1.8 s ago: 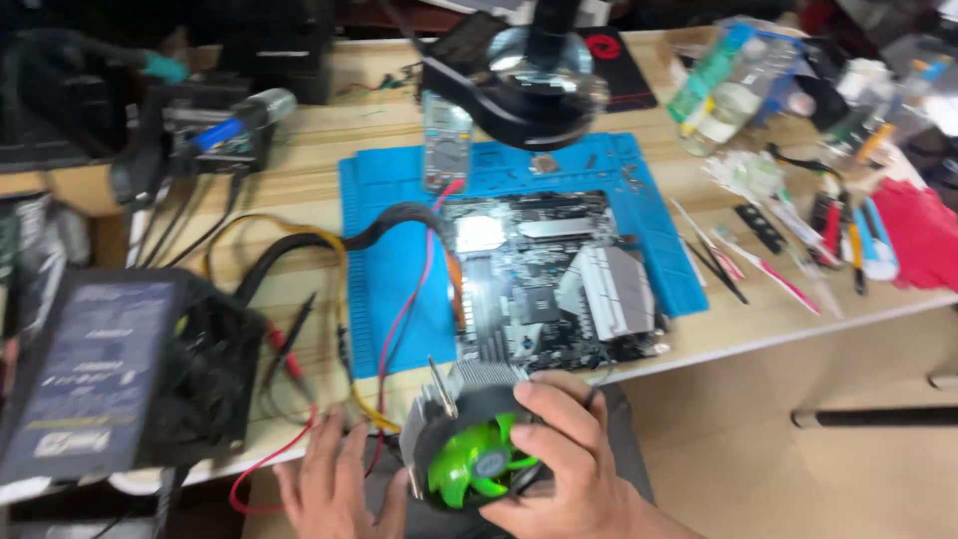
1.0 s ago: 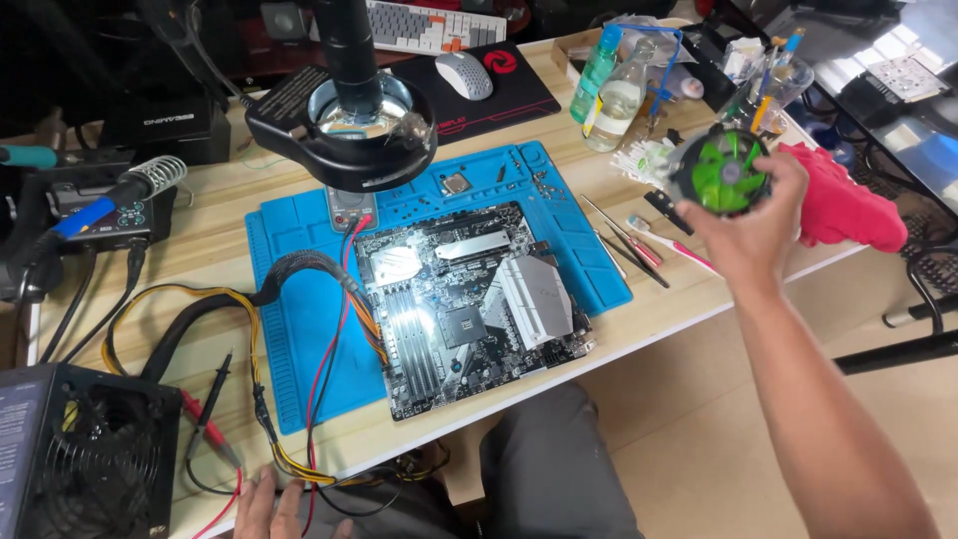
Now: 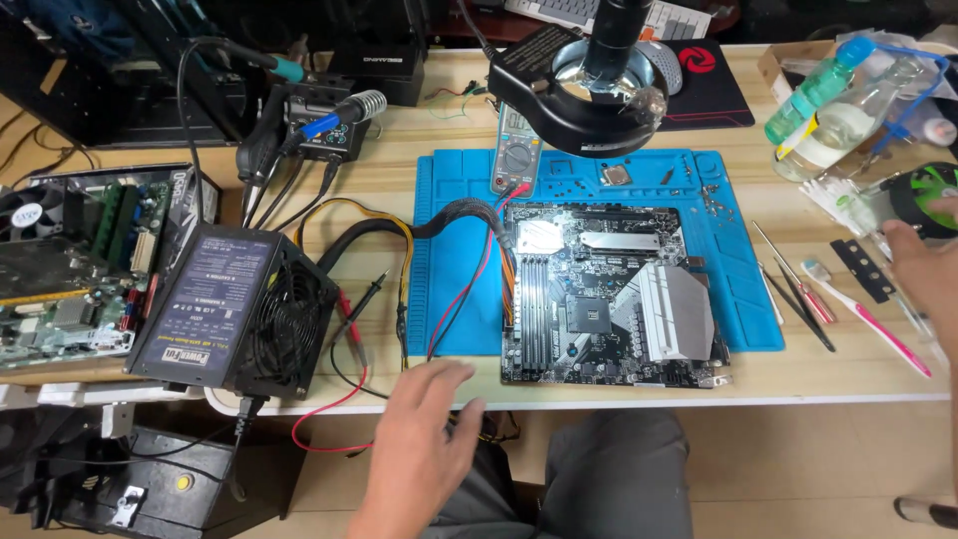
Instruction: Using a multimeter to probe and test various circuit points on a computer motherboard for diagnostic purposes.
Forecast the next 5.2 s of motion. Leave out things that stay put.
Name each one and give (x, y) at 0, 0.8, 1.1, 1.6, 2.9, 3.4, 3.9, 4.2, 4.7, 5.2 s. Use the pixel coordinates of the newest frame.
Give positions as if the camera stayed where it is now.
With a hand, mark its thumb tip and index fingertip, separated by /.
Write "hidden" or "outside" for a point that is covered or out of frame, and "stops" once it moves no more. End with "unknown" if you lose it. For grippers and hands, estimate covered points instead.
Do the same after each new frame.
black sleeved ATX power cable: (431, 228) (436, 228) (434, 228) (432, 229) (433, 233) (442, 236) (435, 238) (434, 242) (415, 228) (393, 313)
left hand: (476, 400)/(468, 367) (525, 357)/(500, 346) (535, 375)/(512, 350) (533, 369)/(514, 351) (534, 366)/(515, 334) (533, 369)/(511, 323) (536, 374)/(514, 331) (536, 373)/(515, 331) (535, 370)/(517, 333) (528, 359)/(489, 307)

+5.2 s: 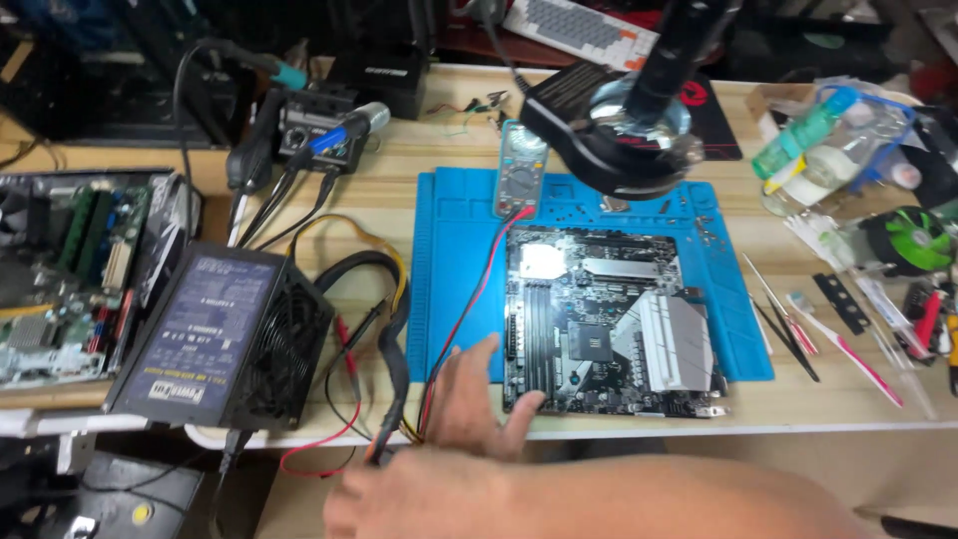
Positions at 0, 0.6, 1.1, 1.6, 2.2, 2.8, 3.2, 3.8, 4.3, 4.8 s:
black and silver motherboard: (606, 322) (598, 329) (602, 329) (604, 392) (598, 417) (628, 459) (664, 397) (636, 334) (619, 327) (611, 337)
left hand: (535, 394)/(494, 339) (484, 373)/(467, 334) (518, 443)/(507, 409) (580, 487)/(562, 463) (537, 473)/(528, 456) (548, 414)/(563, 412) (494, 289)/(568, 318) (514, 307)/(524, 313) (486, 346)/(489, 294) (475, 368)/(478, 332)
right hand: (391, 525)/(363, 523) (658, 410)/(656, 300) (661, 409)/(636, 304) (658, 493)/(667, 374) outside/(680, 436) (730, 438)/(694, 418) (744, 438)/(737, 420) (684, 389)/(700, 416) (668, 378)/(668, 384) (643, 412)/(616, 446)

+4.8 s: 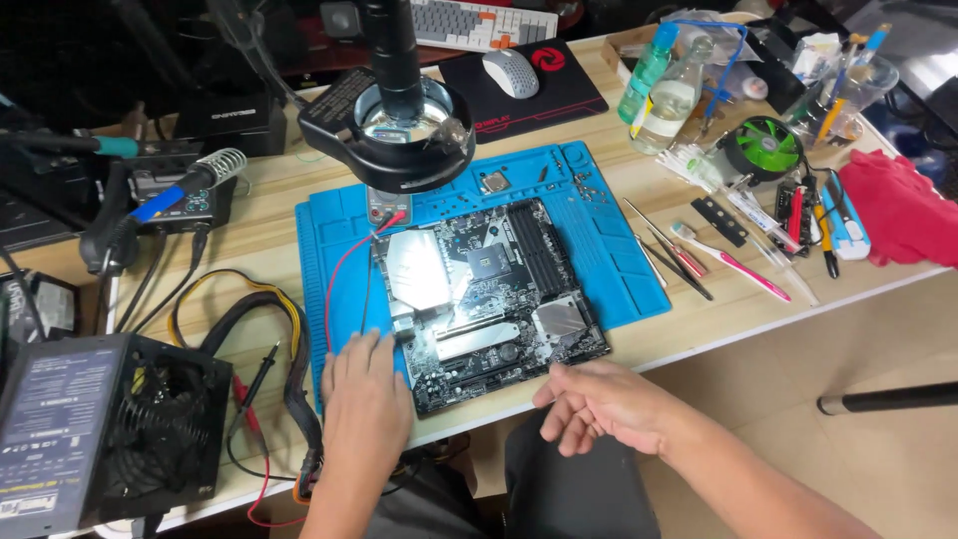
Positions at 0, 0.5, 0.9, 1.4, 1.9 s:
left hand: (395, 373)/(390, 338) (397, 392)/(404, 390) (375, 413)/(388, 412) (395, 213)/(353, 176) (378, 153)/(328, 132)
right hand: (553, 370)/(539, 409) (625, 324)/(612, 315) (626, 341)/(616, 344) (617, 366)/(606, 341) (597, 383)/(603, 345)

